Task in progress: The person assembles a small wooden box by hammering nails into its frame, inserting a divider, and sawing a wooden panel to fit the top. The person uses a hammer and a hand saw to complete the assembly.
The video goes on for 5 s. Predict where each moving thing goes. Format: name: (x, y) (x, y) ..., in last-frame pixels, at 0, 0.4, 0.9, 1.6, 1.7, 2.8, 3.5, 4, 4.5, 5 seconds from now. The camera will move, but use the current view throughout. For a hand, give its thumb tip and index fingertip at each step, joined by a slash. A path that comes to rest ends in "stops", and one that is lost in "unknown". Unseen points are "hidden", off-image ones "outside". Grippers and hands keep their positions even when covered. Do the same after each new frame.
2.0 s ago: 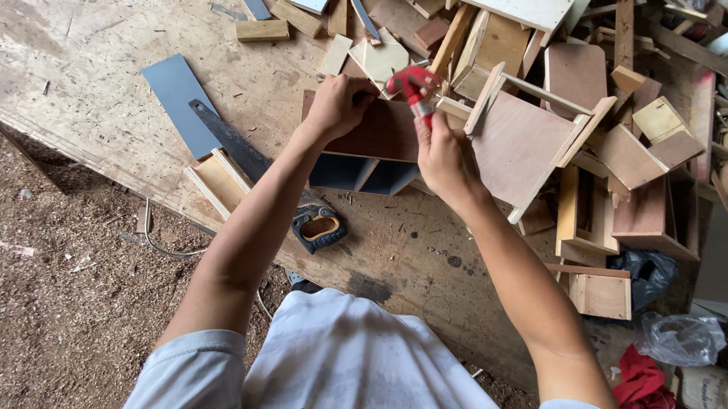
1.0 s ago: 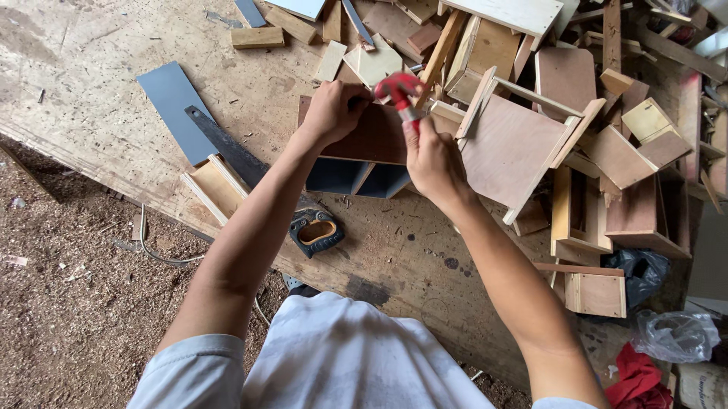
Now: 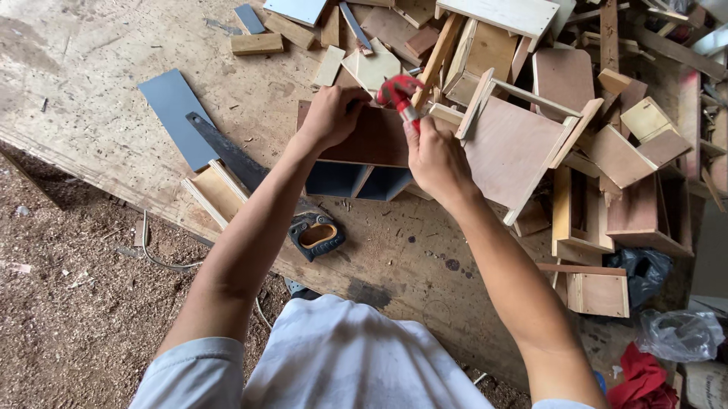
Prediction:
red claw hammer: (411, 117) (442, 140) (468, 236) (440, 271) stops
wooden box with divider and blue interior: (358, 151) (365, 147) (366, 143) (393, 154) (396, 161) (391, 194) (391, 191) (394, 179) (377, 171) (378, 186)
left hand: (360, 99)/(368, 95) (377, 101)/(378, 99) (376, 161)/(398, 88) (333, 134)/(323, 81) (333, 136)/(325, 88) (366, 188)/(358, 153) (378, 186)/(376, 169) (335, 189)/(326, 197) (316, 171)/(312, 178) (322, 178)/(316, 180)
right hand: (406, 123)/(410, 136) (433, 141)/(429, 158) (457, 222)/(448, 235) (442, 240)/(442, 267) (448, 233)/(446, 248) (445, 224)/(459, 194) (444, 219)/(456, 195) (443, 202)/(447, 204) (438, 197)/(455, 195) (447, 219)/(445, 220)

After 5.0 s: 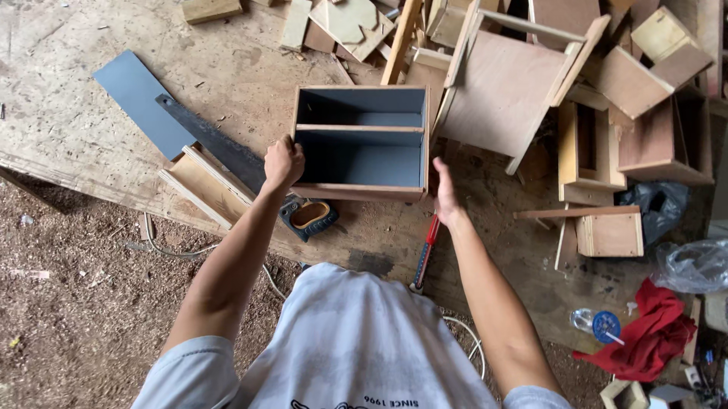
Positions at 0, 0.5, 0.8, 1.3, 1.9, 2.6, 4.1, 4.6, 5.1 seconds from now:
red claw hammer: (430, 239) (445, 230) (448, 229) (447, 221) (439, 231) (402, 164) stops
wooden box with divider and blue interior: (361, 141) (359, 136) (350, 135) (351, 135) (353, 144) (341, 148) (332, 163) (333, 160) (313, 138)
blue-faced plywood panel: (142, 100) (142, 100) (142, 100) (142, 100) (142, 100) (142, 100) (126, 82) (96, 43) (333, 124)
small narrow wooden tray: (206, 186) (206, 186) (206, 186) (206, 186) (206, 186) (159, 200) (127, 178) stops
left hand: (297, 143)/(293, 146) (295, 133)/(290, 134) (358, 191)/(349, 155) (372, 194)/(355, 186) (331, 205)/(309, 173) (234, 219)/(214, 206) (178, 144)/(140, 111) (151, 102)/(115, 80) (327, 190)/(336, 180)
right hand: (438, 166)/(440, 165) (432, 231)/(439, 230) (441, 228)/(443, 232) (442, 221)/(430, 233) (429, 225)/(440, 228) (345, 203)/(358, 193) (353, 184)/(364, 182) (349, 184)/(362, 181) (333, 164)/(374, 142)

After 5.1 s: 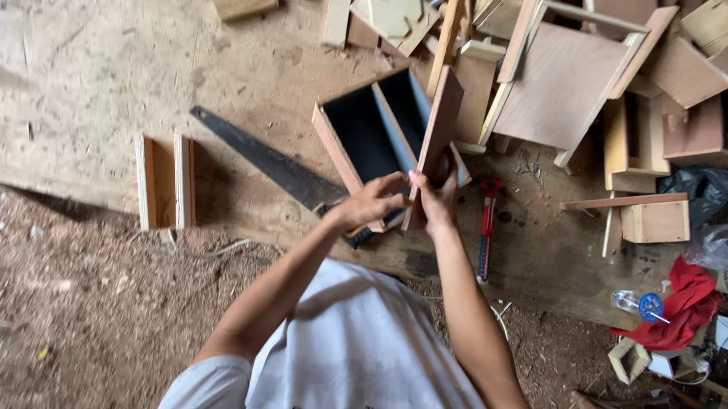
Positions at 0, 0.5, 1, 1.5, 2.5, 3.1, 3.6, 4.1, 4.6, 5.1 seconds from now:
blue-faced plywood panel: (435, 142) (462, 136) (430, 137) (426, 133) (426, 126) (425, 129) (442, 113) (433, 134) (438, 126) (432, 124)
left hand: (405, 201)/(410, 187) (359, 171)/(337, 152) (341, 153)/(325, 128) (409, 153)/(389, 130) (407, 150)/(398, 121) (405, 151)/(396, 124) (381, 143)/(388, 135) (408, 146)/(400, 138) (402, 151)/(399, 140) (404, 152)/(401, 144)
right hand: (412, 173)/(448, 144) (470, 159)/(447, 144) (412, 160)/(441, 137) (444, 148)/(451, 139) (443, 142)/(445, 134) (426, 149)/(450, 130) (429, 163)/(455, 128) (452, 166)/(451, 160) (409, 174)/(466, 132) (410, 176)/(459, 132)

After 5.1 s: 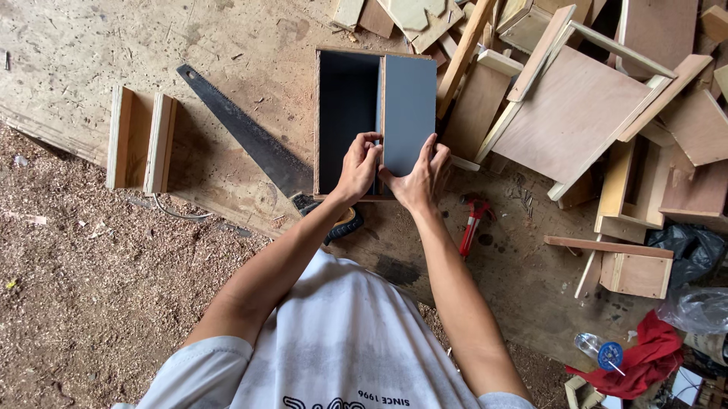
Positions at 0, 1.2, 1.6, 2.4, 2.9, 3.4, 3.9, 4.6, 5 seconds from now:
wooden box with divider and blue interior: (371, 124) (371, 124) (371, 124) (371, 124) (350, 113) (371, 180) (377, 196) (377, 202) (375, 204)
blue-faced plywood panel: (408, 123) (416, 121) (410, 144) (420, 139) (435, 154) (406, 182) (398, 193) (389, 176) (390, 178)
hand saw: (267, 152) (267, 152) (260, 157) (272, 110) stops
left hand: (378, 147)/(379, 138) (314, 194)/(314, 171) (318, 231)/(311, 174) (254, 157)/(238, 120) (283, 112)/(282, 117) (310, 169)/(310, 161) (316, 185)/(317, 169) (353, 167)/(343, 134) (352, 163)/(344, 133)
right hand: (382, 173)/(439, 135) (382, 173)/(442, 138) (380, 196)/(435, 157) (398, 174)/(454, 157) (428, 176)/(446, 170) (404, 216)/(438, 178) (406, 210)/(433, 185) (388, 213)/(416, 174) (385, 214)/(418, 174)

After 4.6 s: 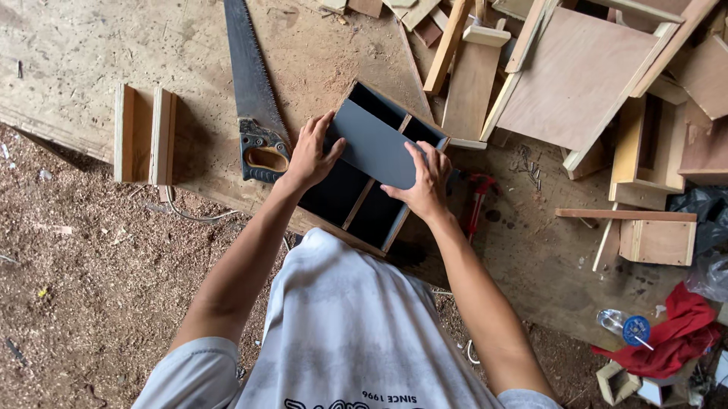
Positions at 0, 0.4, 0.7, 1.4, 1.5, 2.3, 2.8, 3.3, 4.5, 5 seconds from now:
blue-faced plywood panel: (381, 150) (382, 152) (382, 149) (393, 146) (394, 142) (390, 142) (389, 141) (394, 151) (381, 155) (374, 150)
left hand: (343, 143)/(330, 110) (342, 139)/(332, 109) (342, 138)/(330, 110) (334, 138)/(323, 116) (334, 141)/(321, 119) (331, 142)/(319, 128) (331, 144)/(320, 129) (328, 145)/(321, 127) (350, 188)/(347, 119) (347, 179)/(348, 112)
right hand: (384, 188)/(409, 145) (381, 189)/(411, 144) (382, 189)/(420, 143) (436, 175)/(456, 171) (440, 165)/(457, 161) (438, 160)/(450, 155) (436, 161)/(447, 155) (436, 168)/(448, 154) (393, 190)/(406, 137) (391, 181)/(401, 132)

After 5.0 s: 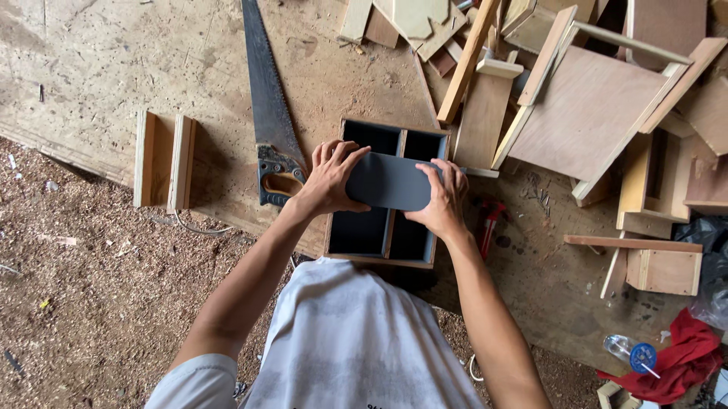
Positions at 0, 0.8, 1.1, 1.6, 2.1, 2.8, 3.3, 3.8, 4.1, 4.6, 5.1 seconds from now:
wooden box with divider and blue interior: (387, 199) (376, 194) (376, 194) (369, 178) (371, 176) (374, 179) (393, 177) stops
blue-faced plywood panel: (392, 182) (357, 93) (349, 99) (343, 90) (349, 94) (336, 56) (398, 148) (425, 149) (408, 124) (397, 132) (399, 134)
left hand: (365, 210)/(368, 145) (337, 102)/(322, 64) (326, 112)/(298, 86) (325, 122)/(316, 109) (318, 116)/(303, 63) (315, 48)/(281, 45) (379, 132)/(349, 131) (384, 149)/(376, 133) (379, 106)/(369, 102) (361, 168)/(347, 96) (359, 147)/(330, 97)
right hand: (407, 211)/(420, 165) (393, 135)/(409, 116) (409, 151)/(432, 133) (419, 145)/(426, 136) (422, 139)/(425, 151) (424, 145)/(425, 153) (452, 167)/(476, 161) (453, 164)/(496, 150) (461, 138)/(475, 137) (410, 162)/(448, 120) (438, 139)/(470, 120)

